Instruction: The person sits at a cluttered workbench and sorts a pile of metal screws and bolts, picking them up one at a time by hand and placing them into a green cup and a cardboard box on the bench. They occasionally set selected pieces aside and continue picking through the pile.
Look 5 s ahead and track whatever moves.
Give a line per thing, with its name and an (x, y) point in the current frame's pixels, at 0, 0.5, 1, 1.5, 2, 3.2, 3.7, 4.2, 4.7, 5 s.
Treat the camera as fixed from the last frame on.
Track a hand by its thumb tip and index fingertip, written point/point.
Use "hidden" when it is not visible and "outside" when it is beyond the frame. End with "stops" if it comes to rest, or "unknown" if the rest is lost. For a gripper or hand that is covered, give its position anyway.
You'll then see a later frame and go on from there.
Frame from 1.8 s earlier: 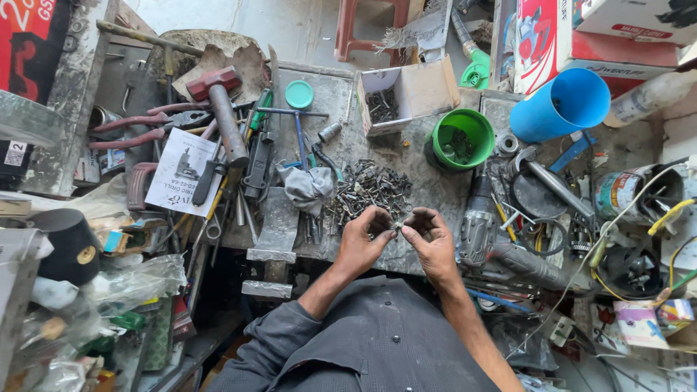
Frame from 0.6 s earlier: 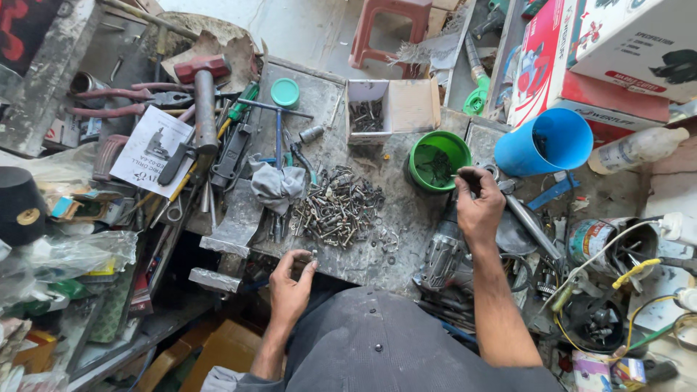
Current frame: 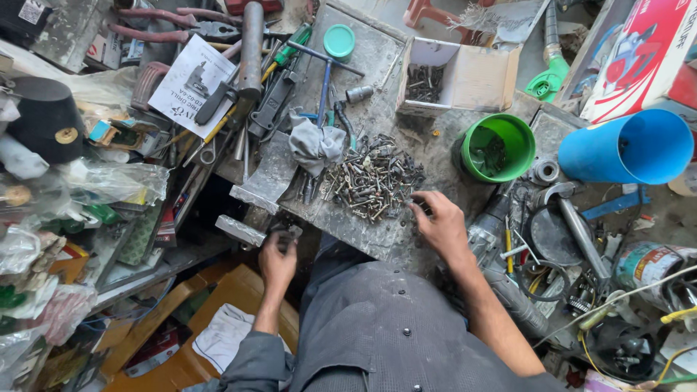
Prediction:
small bunch of dark screws: hidden hidden (436, 202) (418, 197) (412, 196) hidden hidden hidden (427, 189) (401, 185)
left hand: (297, 234)/(290, 229) (223, 234)/(213, 230) (271, 155)/(259, 142) (338, 99)/(333, 75) (334, 97)/(329, 72) (329, 89)/(324, 68) (329, 94)/(325, 75) (333, 98)/(330, 77) stops
right hand: (414, 204)/(417, 193) (417, 212)/(419, 198) (439, 200)/(430, 190) (423, 197)/(414, 187) (420, 185)/(408, 181) (389, 180)/(389, 176) (389, 186)/(387, 177) (390, 192)/(394, 184) (431, 184)/(421, 180) (397, 188)/(401, 180)

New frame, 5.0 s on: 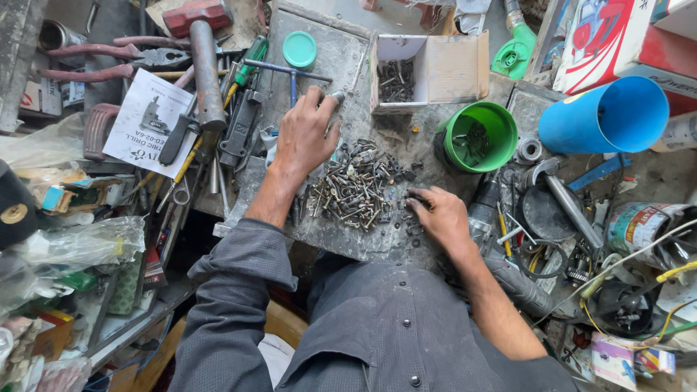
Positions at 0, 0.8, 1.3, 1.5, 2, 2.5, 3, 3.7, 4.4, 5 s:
left hand: (337, 124)/(333, 103) (333, 126)/(331, 102) (337, 127)/(333, 106) (338, 126)/(333, 107) (338, 127)/(332, 106) (336, 128)/(331, 107) (336, 126)/(331, 106) (335, 126)/(331, 106) (379, 168)/(375, 146) (383, 178)/(388, 168)
right hand: (411, 201)/(413, 191) (445, 82)/(421, 83) (431, 178)/(427, 170) (418, 194)/(419, 184) (425, 188)/(418, 187) (406, 207)/(410, 202) (393, 207)/(396, 198) (405, 186)/(410, 178) (404, 174)/(409, 167) (396, 181)/(398, 172)

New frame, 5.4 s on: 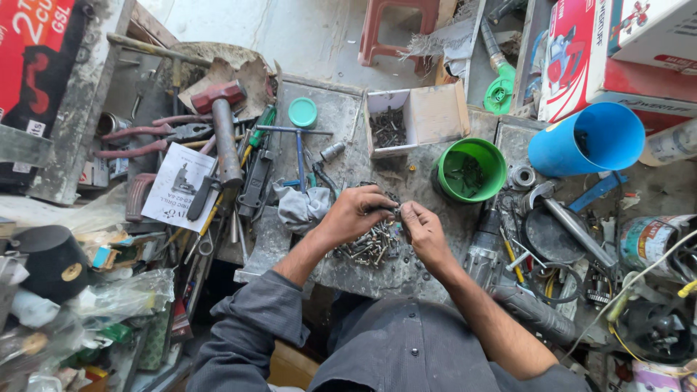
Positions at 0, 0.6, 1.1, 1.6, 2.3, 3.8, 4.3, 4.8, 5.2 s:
left hand: (391, 215)/(394, 205) (381, 206)/(389, 211) (378, 206)/(384, 207) (382, 207)/(382, 205) (385, 210)/(385, 208) (390, 212)/(392, 209) (389, 213)/(389, 207) (389, 213)/(389, 214) (370, 199)/(360, 195)
right hand: (405, 207)/(395, 218) (405, 209)/(397, 211) (394, 199)/(393, 206) (392, 207)/(391, 202) (396, 211)/(394, 204) (410, 206)/(397, 223) (395, 212)/(390, 219) (391, 227)/(400, 210) (443, 202)/(440, 203)

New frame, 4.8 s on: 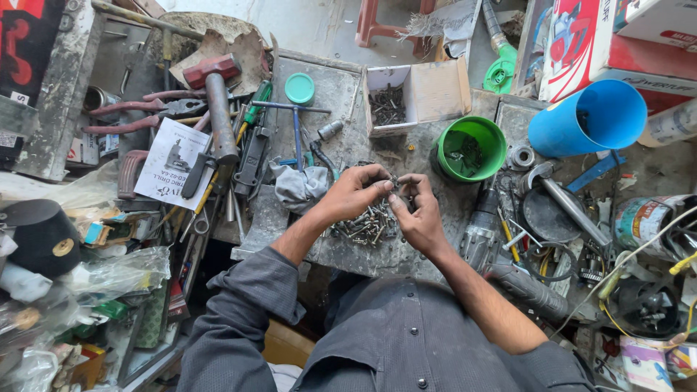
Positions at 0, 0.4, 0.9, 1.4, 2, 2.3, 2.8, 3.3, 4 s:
small black parts: hidden hidden hidden (437, 203) (416, 189) (417, 191) hidden hidden hidden
left hand: (389, 185)/(389, 187) (371, 170)/(361, 167) (300, 115)/(294, 126) (277, 127)/(265, 127) (290, 132)/(275, 119) (294, 134)/(279, 118) (298, 135)/(284, 120) (304, 135)/(288, 120) (306, 135)/(290, 120)
right hand: (391, 199)/(400, 182) (443, 175)/(439, 177) (432, 197)/(439, 197) (436, 188)/(426, 191) (406, 192)/(418, 189) (408, 197)/(426, 191) (429, 182)/(430, 187) (466, 151)/(464, 141) (420, 211)/(421, 191)

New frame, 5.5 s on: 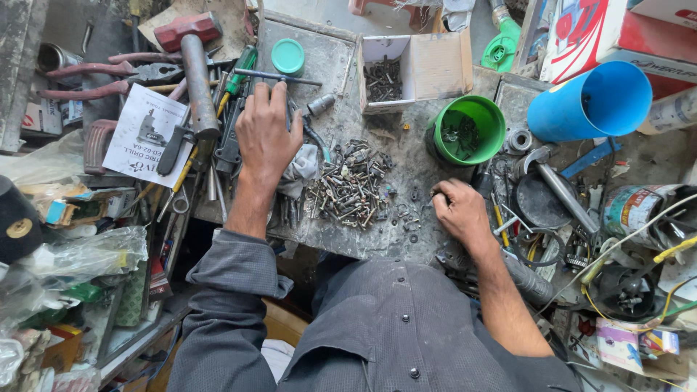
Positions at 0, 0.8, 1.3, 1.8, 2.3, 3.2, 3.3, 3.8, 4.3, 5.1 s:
small grey block with wire: hidden hidden (427, 190) (466, 160) hidden hidden hidden hidden hidden hidden
right hand: (439, 195)/(436, 189) (443, 197)/(435, 184) (440, 191)/(437, 181) (461, 166)/(466, 156) (413, 186)/(415, 173) (583, 115)/(603, 104) (545, 129)/(555, 121) (383, 218)/(382, 193) (403, 206)/(403, 187) (385, 209)/(390, 198)

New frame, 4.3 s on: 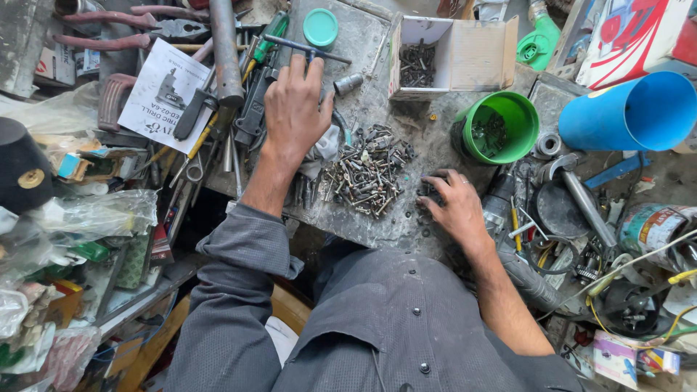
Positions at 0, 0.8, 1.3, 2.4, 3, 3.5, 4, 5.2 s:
right hand: (420, 199)/(424, 179) (402, 199)/(409, 189) (433, 188)/(424, 187) (486, 154)/(500, 135) (432, 182)/(434, 175) (452, 180)/(454, 169) (428, 191)/(430, 183) (447, 175)/(454, 165)

